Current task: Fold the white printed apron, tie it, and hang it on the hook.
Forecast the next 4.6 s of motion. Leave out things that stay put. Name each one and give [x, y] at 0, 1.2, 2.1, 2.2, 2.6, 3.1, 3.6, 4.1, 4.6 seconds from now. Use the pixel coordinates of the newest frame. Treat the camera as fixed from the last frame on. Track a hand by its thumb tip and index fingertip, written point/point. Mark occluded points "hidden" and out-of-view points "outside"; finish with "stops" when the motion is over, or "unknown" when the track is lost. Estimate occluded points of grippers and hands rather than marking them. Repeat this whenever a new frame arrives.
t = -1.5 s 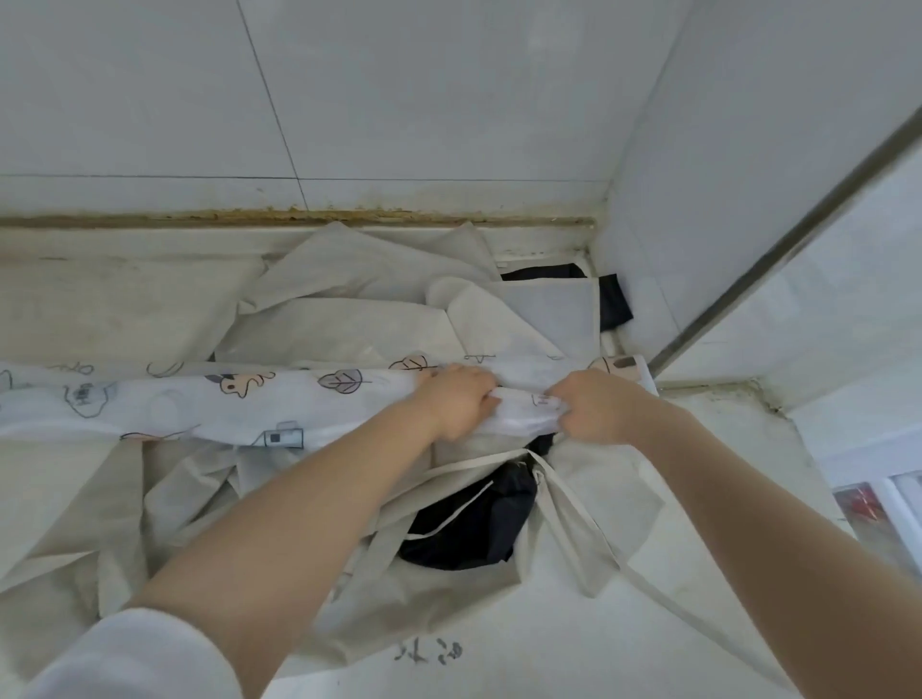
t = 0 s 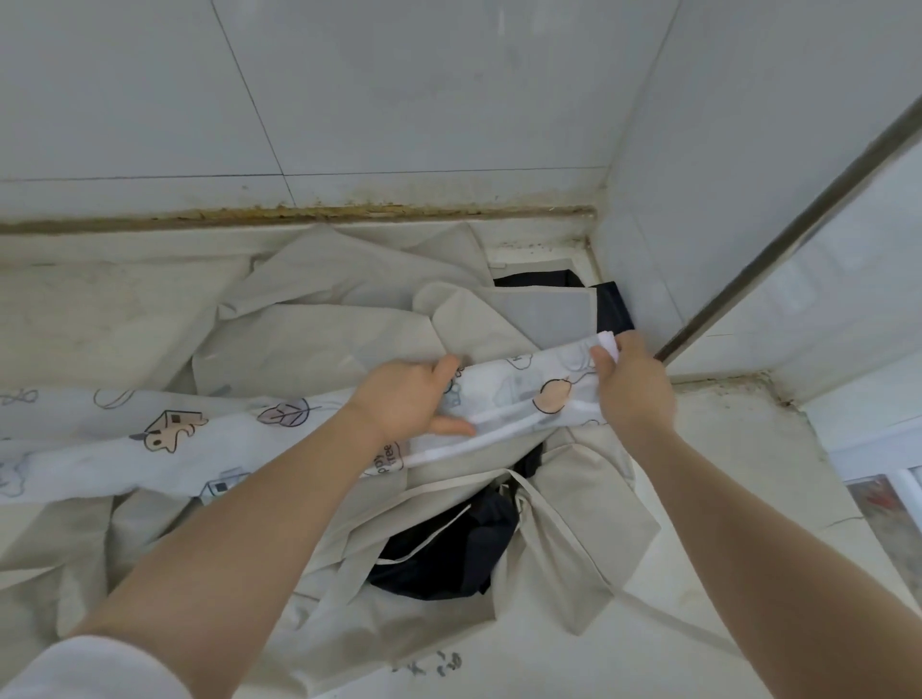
white printed apron: [252, 435] [275, 440] [278, 440] [277, 440] [279, 438] [218, 440] [188, 439] [205, 432] [200, 435]
left hand: [474, 421]/[457, 352] [526, 404]/[504, 392] [531, 414]/[518, 364] [533, 417]/[524, 360] [534, 422]/[520, 353] [475, 428]/[486, 412] [417, 406]/[403, 413] [420, 416]/[416, 391] [301, 407]/[285, 385]
right hand: [603, 345]/[617, 350] [607, 394]/[609, 381] [574, 384]/[555, 331] [567, 390]/[536, 339] [566, 368]/[593, 359] [450, 379]/[462, 384] [441, 422]/[398, 402] [448, 445]/[438, 386] [412, 398]/[432, 370]

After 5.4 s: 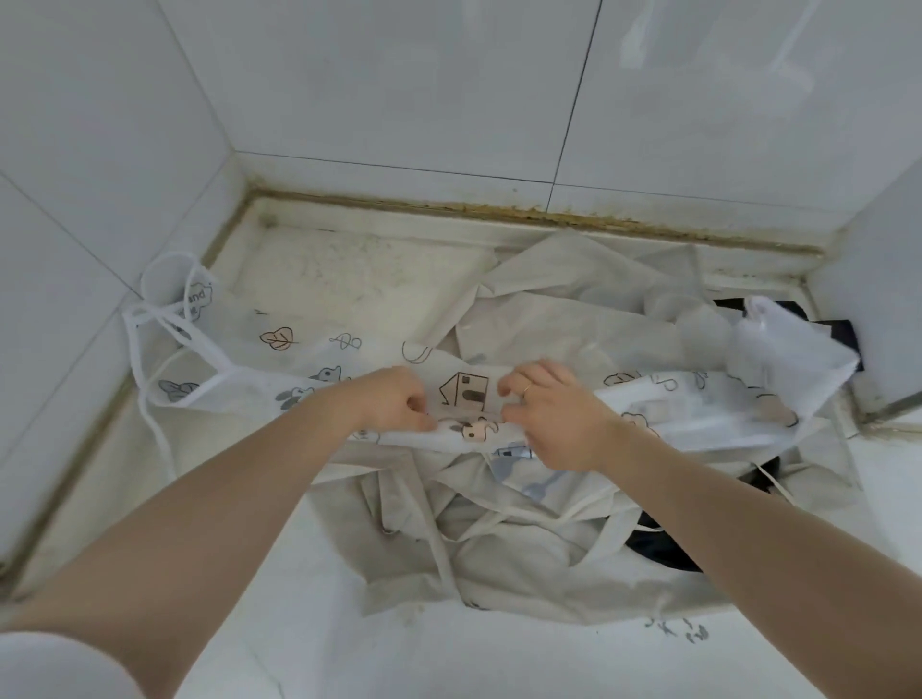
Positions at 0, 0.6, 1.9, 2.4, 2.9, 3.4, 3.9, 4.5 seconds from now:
white printed apron: [475, 406] [498, 442] [467, 433] [471, 428] [473, 425] [442, 432] [459, 410] [440, 417]
left hand: [434, 421]/[412, 422] [435, 486]/[443, 453] [409, 454]/[426, 363] [400, 450]/[409, 347] [397, 449]/[410, 352] [351, 432]/[378, 369] [354, 417]/[372, 335] [353, 413]/[368, 357]
right hand: [539, 445]/[513, 424] [505, 466]/[505, 484] [463, 399]/[411, 381] [455, 345]/[447, 343] [509, 301]/[518, 315] [444, 295]/[436, 293] [369, 373]/[368, 366] [357, 361]/[362, 337]

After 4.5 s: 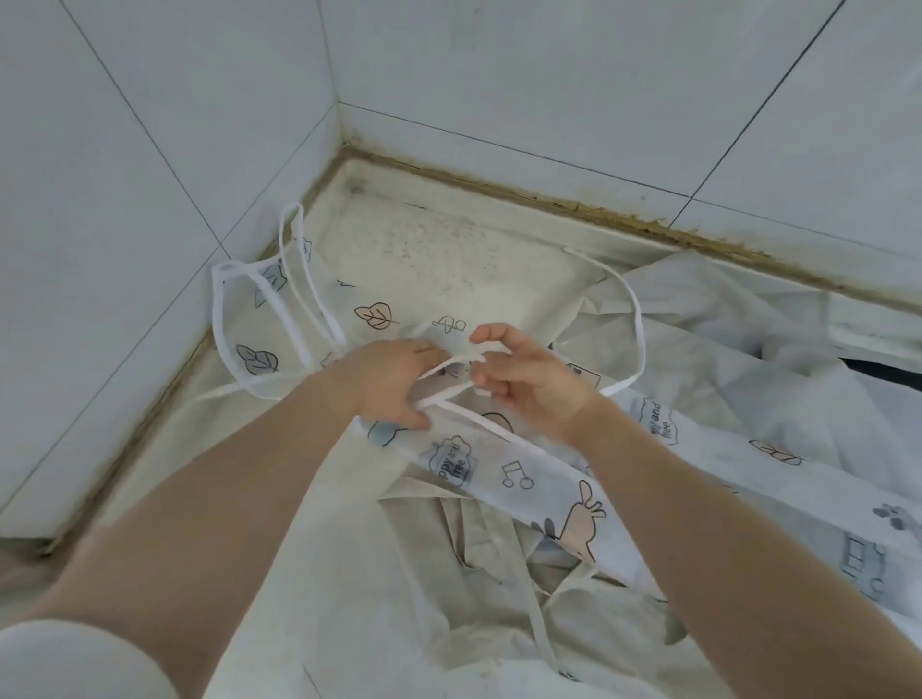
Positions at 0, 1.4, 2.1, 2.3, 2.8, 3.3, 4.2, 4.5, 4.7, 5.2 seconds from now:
white printed apron: [540, 447] [577, 451] [590, 460] [588, 455] [579, 422] [543, 427] [555, 406] [572, 408] [581, 400] [581, 405]
left hand: [434, 420]/[454, 358] [487, 394]/[486, 377] [548, 399]/[543, 417] [564, 407]/[546, 426] [526, 396]/[507, 399] [459, 427]/[450, 424] [447, 378]/[420, 335] [418, 388]/[422, 387] [412, 348]/[404, 354] [553, 358]/[536, 349]
right hand: [468, 372]/[475, 345] [609, 474]/[619, 401] [596, 549]/[595, 475] [607, 520]/[596, 486] [621, 413]/[633, 426] [579, 449]/[571, 421] [592, 410]/[586, 418] [627, 416]/[610, 416] [618, 392]/[615, 397] [604, 381]/[607, 378]

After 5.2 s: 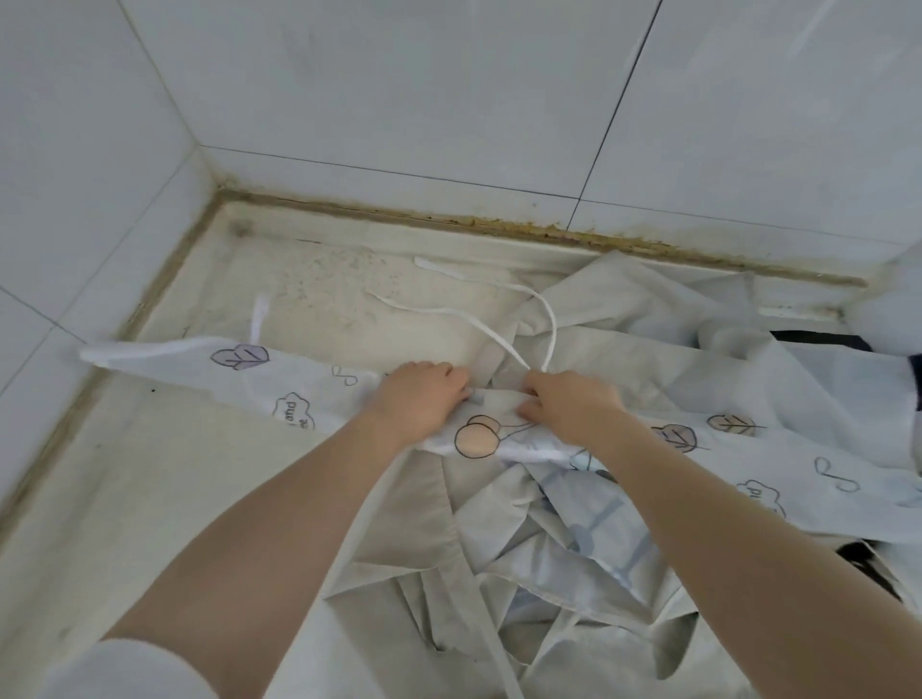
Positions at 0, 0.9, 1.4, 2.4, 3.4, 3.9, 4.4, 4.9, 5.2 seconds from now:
white printed apron: [504, 425] [499, 430] [516, 431] [526, 432] [541, 451] [545, 450] [557, 455] stops
left hand: [468, 381]/[453, 373] [573, 437]/[543, 418] [554, 444]/[563, 414] [642, 408]/[624, 396] [722, 431]/[632, 411] [748, 504]/[662, 403] [766, 430]/[733, 419] [772, 411]/[740, 401] [815, 480]/[781, 453]
right hand: [522, 398]/[527, 393] [682, 457]/[657, 430] [869, 511]/[824, 505] [838, 465]/[851, 452] [908, 422]/[873, 431] [901, 439]/[896, 457] [913, 443]/[907, 414] [911, 433]/[892, 423] [894, 432]/[896, 457]

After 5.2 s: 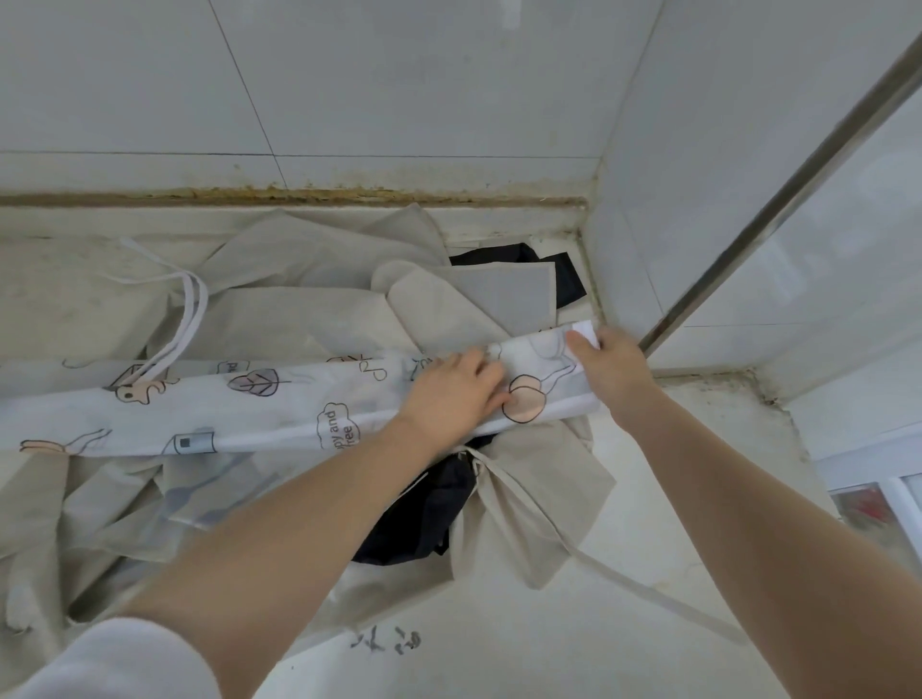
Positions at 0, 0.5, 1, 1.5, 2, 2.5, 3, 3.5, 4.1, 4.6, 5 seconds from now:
white printed apron: [230, 406] [172, 407] [160, 412] [178, 406] [100, 407] [98, 408] [105, 406] [114, 395] [129, 386] [107, 384] [118, 387]
left hand: [506, 387]/[489, 369] [438, 414]/[438, 417] [403, 443]/[386, 399] [392, 416]/[385, 358] [322, 432]/[341, 418] [256, 408]/[235, 409] [180, 396]/[192, 384] [169, 354]/[168, 347] [225, 376]/[226, 367] [239, 404]/[237, 389] [162, 393]/[171, 389]
right hand: [570, 330]/[578, 354] [411, 359]/[419, 372] [397, 415]/[368, 405] [445, 373]/[447, 371] [292, 364]/[297, 359] [271, 385]/[267, 386] [252, 382]/[278, 347] [261, 349]/[275, 354] [261, 360]/[284, 341] [262, 349]/[251, 332] [172, 341]/[140, 346]

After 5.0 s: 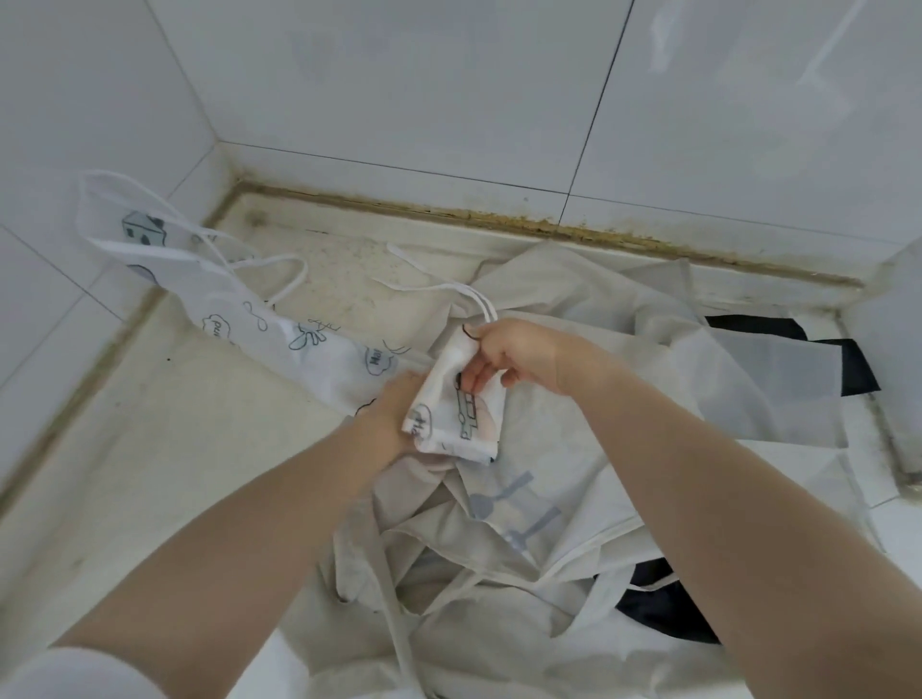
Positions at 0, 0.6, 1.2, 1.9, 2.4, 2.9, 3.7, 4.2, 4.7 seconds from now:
white printed apron: [411, 392] [376, 380] [385, 377] [361, 375] [351, 363] [348, 365] [461, 362] [491, 391] [512, 431]
left hand: [432, 402]/[435, 398] [413, 398]/[421, 344] [456, 410]/[415, 335] [309, 349]/[259, 348] [338, 336]/[337, 334] [339, 341]/[342, 338] [395, 383]/[412, 334] [445, 459]/[452, 384] [453, 465]/[495, 405]
right hand: [484, 363]/[450, 361] [471, 360]/[457, 348] [444, 331]/[449, 306] [438, 372]/[420, 336] [418, 375]/[388, 361] [378, 360]/[377, 357] [574, 283]/[534, 271] [694, 337]/[651, 331] [701, 440]/[698, 447]

